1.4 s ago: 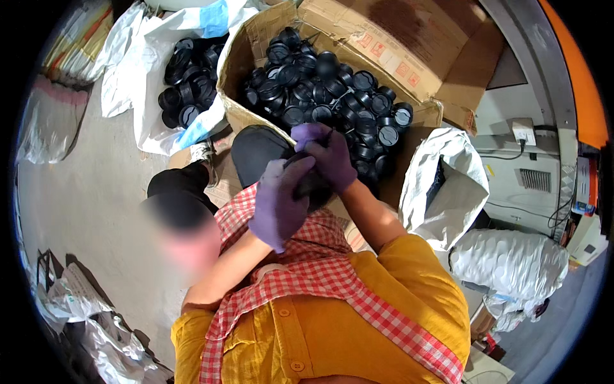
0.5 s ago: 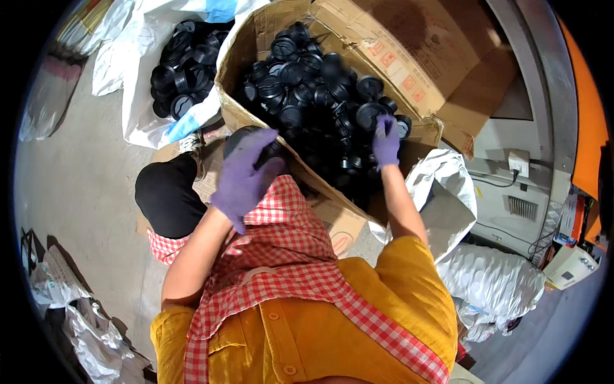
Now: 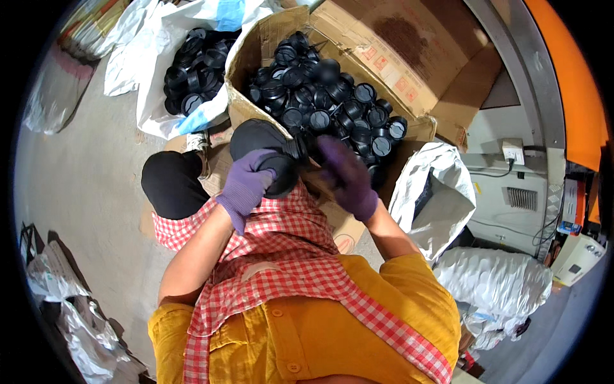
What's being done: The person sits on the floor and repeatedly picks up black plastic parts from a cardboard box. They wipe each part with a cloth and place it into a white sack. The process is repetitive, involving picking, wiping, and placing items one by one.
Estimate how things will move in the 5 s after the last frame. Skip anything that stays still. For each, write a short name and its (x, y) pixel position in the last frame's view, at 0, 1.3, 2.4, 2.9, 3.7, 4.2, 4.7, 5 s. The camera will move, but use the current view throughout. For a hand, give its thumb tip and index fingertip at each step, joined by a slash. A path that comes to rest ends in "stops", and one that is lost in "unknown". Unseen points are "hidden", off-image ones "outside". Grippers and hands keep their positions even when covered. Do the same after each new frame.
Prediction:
black plastic cap: (278, 174) (224, 233) hidden hidden hidden hidden hidden hidden
black plastic cap: hidden hidden hidden (303, 143) (272, 206) (281, 189) (219, 91) hidden
left hand: (268, 172)/(275, 156) (224, 241)/(232, 226) (236, 124)/(224, 86) (309, 136)/(309, 123) (265, 212)/(269, 191) (276, 191)/(286, 161) (220, 100)/(207, 56) (229, 126)/(217, 95)
right hand: (321, 171)/(313, 151) (339, 242)/(331, 242) (338, 103)/(339, 102) (354, 140)/(349, 134) (298, 222)/(289, 207) (300, 157)/(296, 160) (317, 103)/(316, 95) (322, 106)/(324, 102)

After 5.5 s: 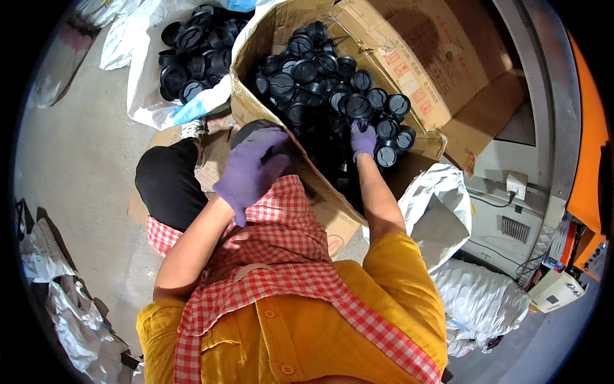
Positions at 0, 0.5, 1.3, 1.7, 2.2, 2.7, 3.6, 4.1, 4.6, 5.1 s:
black plastic cap: (358, 108) (355, 105) (275, 249) (191, 241) (309, 198) (183, 41) hidden hidden hidden hidden
black plastic cap: hidden hidden hidden hidden hidden (360, 83) (270, 182) (261, 231) (140, 216) (300, 201)
left hand: (282, 160)/(283, 136) (283, 155)/(273, 110) (264, 250)/(275, 234) (199, 259)/(202, 246) (302, 197)/(318, 172) (231, 122)/(219, 76) (269, 197)/(279, 168) (263, 240)/(272, 214) (137, 225)/(135, 195) (292, 200)/(295, 160)
right hand: (352, 123)/(355, 124) (345, 141)/(343, 137) (302, 260)/(296, 243) (359, 224)/(348, 212) (312, 140)/(311, 133) (350, 97)/(360, 88) (304, 196)/(302, 176) (293, 239)/(296, 236) (358, 231)/(355, 222) (316, 154)/(326, 157)

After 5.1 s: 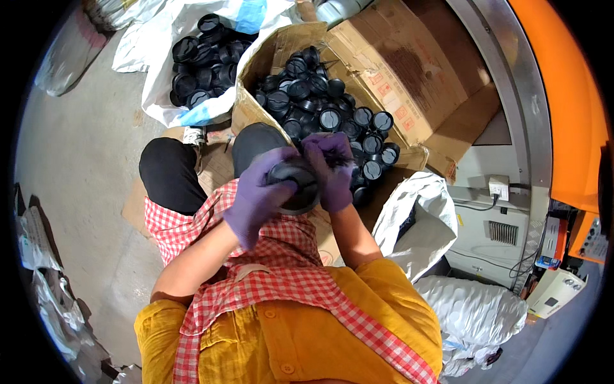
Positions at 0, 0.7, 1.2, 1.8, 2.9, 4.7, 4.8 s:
black plastic cap: hidden hidden hidden (309, 89) (298, 116) (292, 257) (286, 260)
small trimming knife: hidden hidden (223, 138) hidden hidden (212, 148) (212, 148)
left hand: (286, 183)/(290, 146) (200, 100)/(199, 65) (215, 136)/(219, 112) (231, 135)/(233, 128) (270, 136)/(263, 99) (261, 284)/(281, 275) (267, 292)/(282, 276)
right hand: (308, 146)/(317, 148) (433, 197)/(436, 201) (424, 209)/(425, 207) (304, 95)/(325, 80) (312, 137)/(318, 130) (296, 267)/(282, 269) (302, 272)/(290, 276)

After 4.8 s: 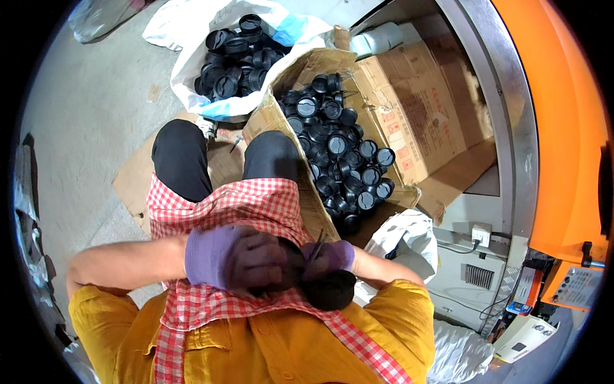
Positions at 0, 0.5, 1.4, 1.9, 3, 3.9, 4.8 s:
black plastic cap: (286, 264) (281, 264) (219, 101) hidden hidden hidden hidden
black ribbed plastic cap: (329, 289) (320, 292) (319, 257) (285, 206) (288, 188) (278, 202) (281, 223)
left hand: (267, 290)/(286, 277) (268, 278)/(286, 266) (209, 105)/(220, 72) (287, 216)/(303, 182) (283, 223)/(279, 221) (280, 215)/(280, 187) (266, 207)/(287, 206)
right hand: (296, 278)/(283, 280) (298, 280)/(291, 279) (316, 231)/(302, 222) (298, 191)/(304, 189) (301, 171)/(302, 178) (299, 171)/(300, 177) (298, 223)/(308, 211)

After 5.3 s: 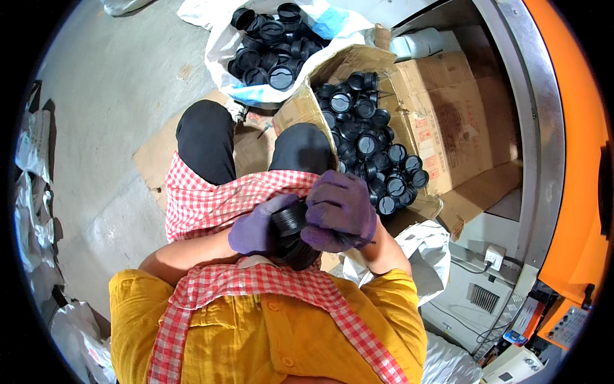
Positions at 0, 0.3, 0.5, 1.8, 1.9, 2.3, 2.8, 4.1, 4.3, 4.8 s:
black ribbed plastic cap: (293, 228) (298, 213) (299, 200) (305, 186) (303, 198) (304, 199) (296, 193) (311, 232) (277, 65) hidden
left hand: (290, 208)/(308, 201) (290, 188)/(309, 185) (284, 179)/(306, 181) (309, 210)/(304, 195) (301, 217)/(297, 209) (300, 243)/(308, 240) (288, 237)/(290, 231) (319, 233)/(320, 207) (300, 88)/(266, 38) (267, 80)/(266, 66)
right hand: (300, 233)/(315, 218) (310, 196)/(319, 193) (319, 177)/(321, 188) (317, 167)/(313, 170) (309, 180)/(302, 187) (317, 200)/(322, 208) (292, 188)/(277, 185) (371, 165)/(380, 158) (420, 213)/(425, 211) (436, 245)/(438, 245)

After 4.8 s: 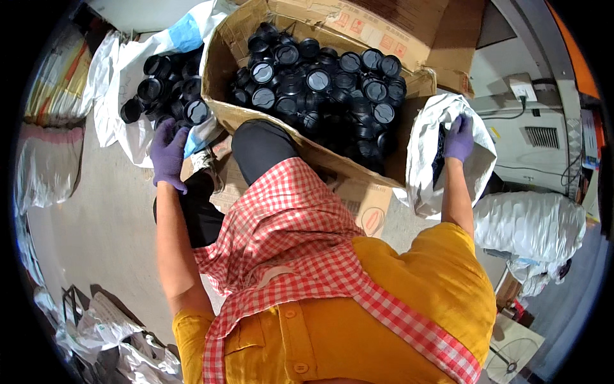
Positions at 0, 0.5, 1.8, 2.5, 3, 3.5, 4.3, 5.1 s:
black plastic cap: hidden hidden (286, 164) (283, 225) (241, 211) (212, 154) hidden hidden
black plastic cap: hidden hidden hidden hidden hidden (316, 102) (266, 181) (126, 236)
left hand: (183, 130)/(175, 120) (215, 146)/(210, 133) (284, 161)/(279, 137) (287, 223)/(295, 203) (243, 210)/(248, 168) (207, 166)/(196, 132) (274, 182)/(275, 151) (125, 239)/(123, 211)
right hand: (457, 117)/(460, 115) (341, 106)/(347, 89) (354, 114)/(348, 101) (310, 210)/(305, 202) (325, 163)/(316, 186) (322, 103)/(317, 89) (295, 173)/(292, 163) (358, 138)/(357, 145)

